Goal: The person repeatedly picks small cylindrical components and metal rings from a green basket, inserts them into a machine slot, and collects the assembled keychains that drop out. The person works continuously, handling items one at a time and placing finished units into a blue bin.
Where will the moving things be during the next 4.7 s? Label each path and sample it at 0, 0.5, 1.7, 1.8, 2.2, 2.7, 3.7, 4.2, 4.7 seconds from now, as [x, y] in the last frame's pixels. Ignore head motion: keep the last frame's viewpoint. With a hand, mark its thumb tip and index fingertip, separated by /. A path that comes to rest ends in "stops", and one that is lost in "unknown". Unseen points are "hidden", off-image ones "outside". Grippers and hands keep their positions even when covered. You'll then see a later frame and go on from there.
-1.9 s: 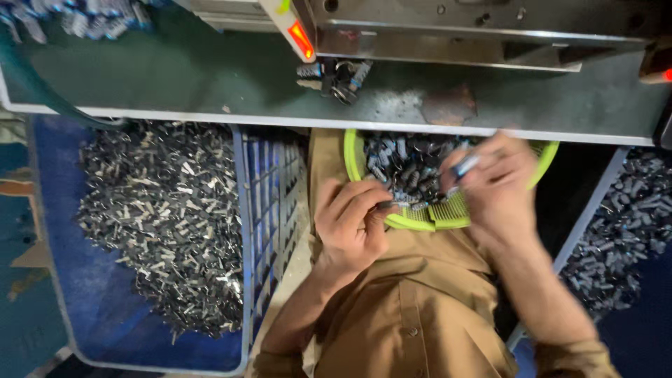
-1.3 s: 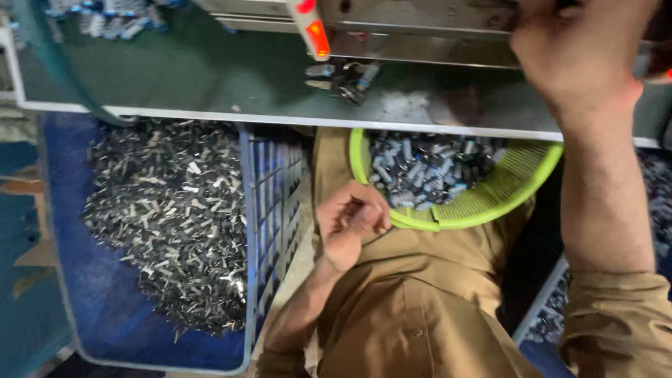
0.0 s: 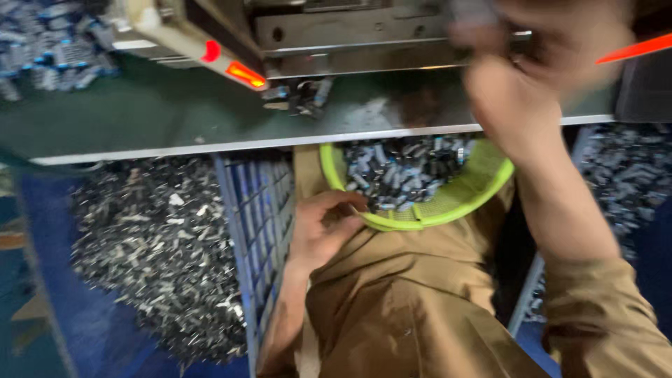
gray lock cylinder with blue cap: [472, 13] outside hidden hidden hidden hidden hidden hidden hidden
gray lock cylinder with blue cap: hidden hidden [437, 190] [447, 185] [490, 19] [442, 6] hidden hidden hidden
left hand: [361, 222]/[364, 206] [428, 162]/[422, 148] [426, 211]/[423, 208] [415, 221]/[414, 218] [369, 210]/[392, 219] [363, 209]/[388, 221] [383, 279]/[383, 259] [404, 220]/[405, 212] [430, 172]/[431, 160]
right hand: [476, 26]/[489, 31] [466, 20]/outside [440, 195]/[457, 183] [441, 195]/[455, 180] [493, 27]/[493, 34] [500, 44]/[466, 38] [417, 204]/[421, 200] unknown

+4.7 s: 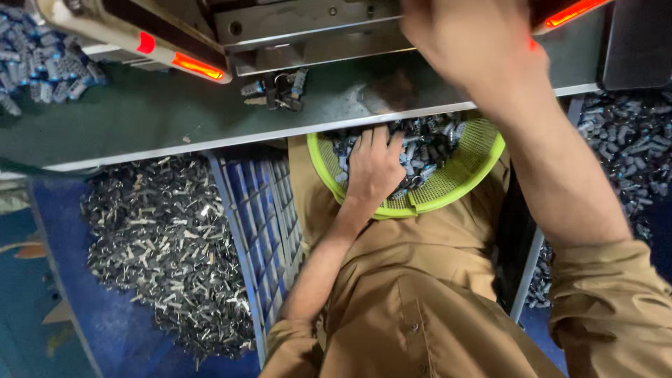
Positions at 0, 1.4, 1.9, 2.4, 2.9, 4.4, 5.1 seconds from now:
gray lock cylinder with blue cap: hidden hidden [373, 183] [396, 173] [380, 185] hidden hidden
left hand: [402, 148]/[401, 136] [322, 221]/[346, 212] [349, 200]/[346, 196] [379, 183]/[372, 171] [355, 204]/[339, 178] [414, 132]/[421, 114] [395, 182]/[391, 171]
right hand: [431, 28]/[428, 19] outside [370, 186]/[368, 170] [395, 173]/[415, 161] [385, 184]/[386, 166] [430, 27]/[412, 12] [431, 174]/[441, 162]

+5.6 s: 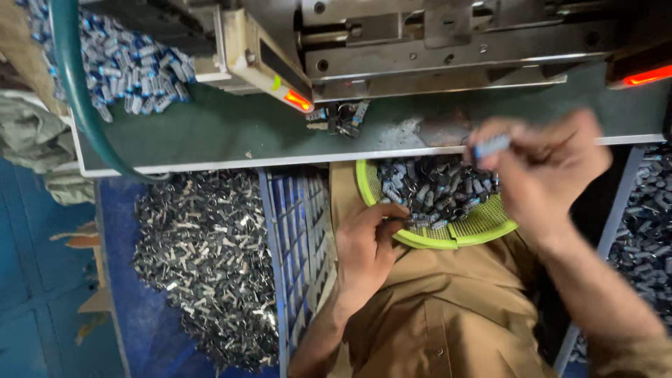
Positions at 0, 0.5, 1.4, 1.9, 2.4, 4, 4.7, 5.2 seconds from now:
gray lock cylinder with blue cap: [490, 146] [447, 29] hidden hidden hidden hidden hidden hidden
left hand: [396, 225]/[404, 216] [370, 237]/[383, 240] [405, 246]/[405, 231] [358, 217]/[390, 216] [450, 187]/[456, 179] [403, 241]/[416, 245] [438, 225]/[432, 217] [441, 229]/[432, 216]
right hand: [495, 130]/[526, 132] [488, 62]/[463, 54] [434, 211]/[444, 200] [542, 66]/[531, 58] [516, 94]/[505, 91] [504, 95]/[520, 79] [459, 214]/[481, 201] [487, 66]/[508, 82]

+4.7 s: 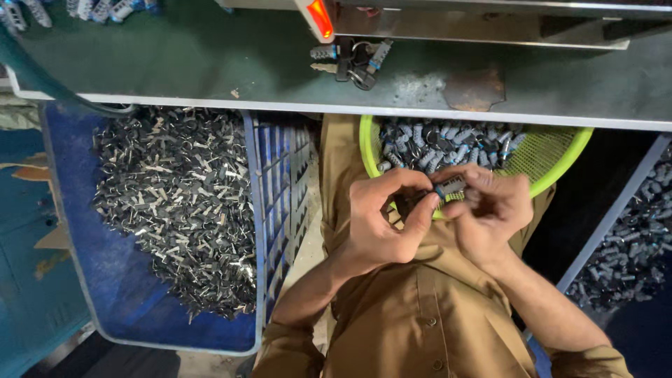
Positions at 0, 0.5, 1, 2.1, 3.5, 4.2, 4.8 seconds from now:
gray lock cylinder with blue cap: hidden hidden hidden hidden [456, 182] outside outside
left hand: [432, 200]/[427, 191] [429, 202]/[422, 187] [461, 121]/[454, 132] [429, 159]/[434, 149] [434, 197]/[451, 186] [390, 197]/[399, 203] [404, 183]/[396, 169]
right hand: [453, 189]/[478, 178] [529, 15]/[548, 40] unknown

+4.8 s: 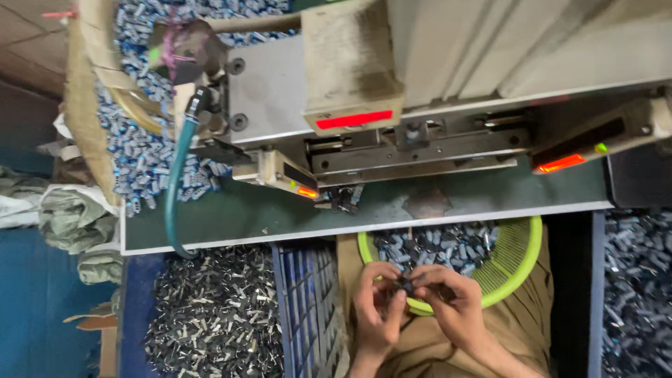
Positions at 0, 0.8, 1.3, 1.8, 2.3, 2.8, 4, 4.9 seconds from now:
gray lock cylinder with blue cap: [407, 283] [447, 174] [420, 124] [433, 117] hidden hidden hidden hidden
gray lock cylinder with blue cap: hidden hidden hidden hidden hidden [473, 263] [445, 127] [443, 136]
left hand: [405, 290]/[396, 279] [273, 309]/[274, 290] [303, 333]/[269, 300] [310, 332]/[279, 301] [311, 330]/[280, 309] [453, 272]/[451, 271] [457, 268]/[450, 258] [469, 297]/[485, 289]
right hand: [417, 288]/[417, 281] [449, 182]/[464, 173] [439, 121]/[429, 121] [448, 300]/[443, 287] [441, 276]/[420, 267] [479, 264]/[494, 254] [464, 133]/[460, 133] [485, 282]/[476, 272]

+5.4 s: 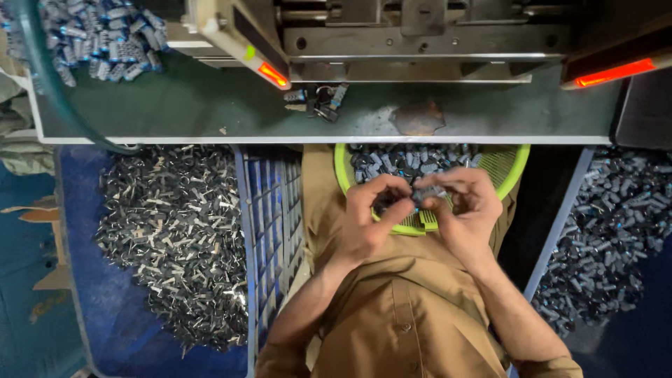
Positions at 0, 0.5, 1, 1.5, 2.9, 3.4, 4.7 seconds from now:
gray lock cylinder with blue cap: [427, 193] [446, 171] [441, 6] [437, 10] hidden hidden hidden
gray lock cylinder with blue cap: hidden hidden hidden hidden hidden [435, 197] outside
black-headed key set: hidden hidden hidden hidden hidden [409, 201] [374, 222]
left hand: [405, 207]/[406, 194] [385, 215]/[382, 210] [356, 231]/[378, 240] [365, 219]/[370, 219] [423, 188]/[415, 175] [416, 200]/[418, 187] [379, 222]/[383, 222]
right hand: [431, 196]/[443, 185] [444, 175]/[469, 158] [470, 22]/[458, 19] [396, 197]/[395, 191] [460, 46]/[444, 32] [433, 203]/[446, 185] outside

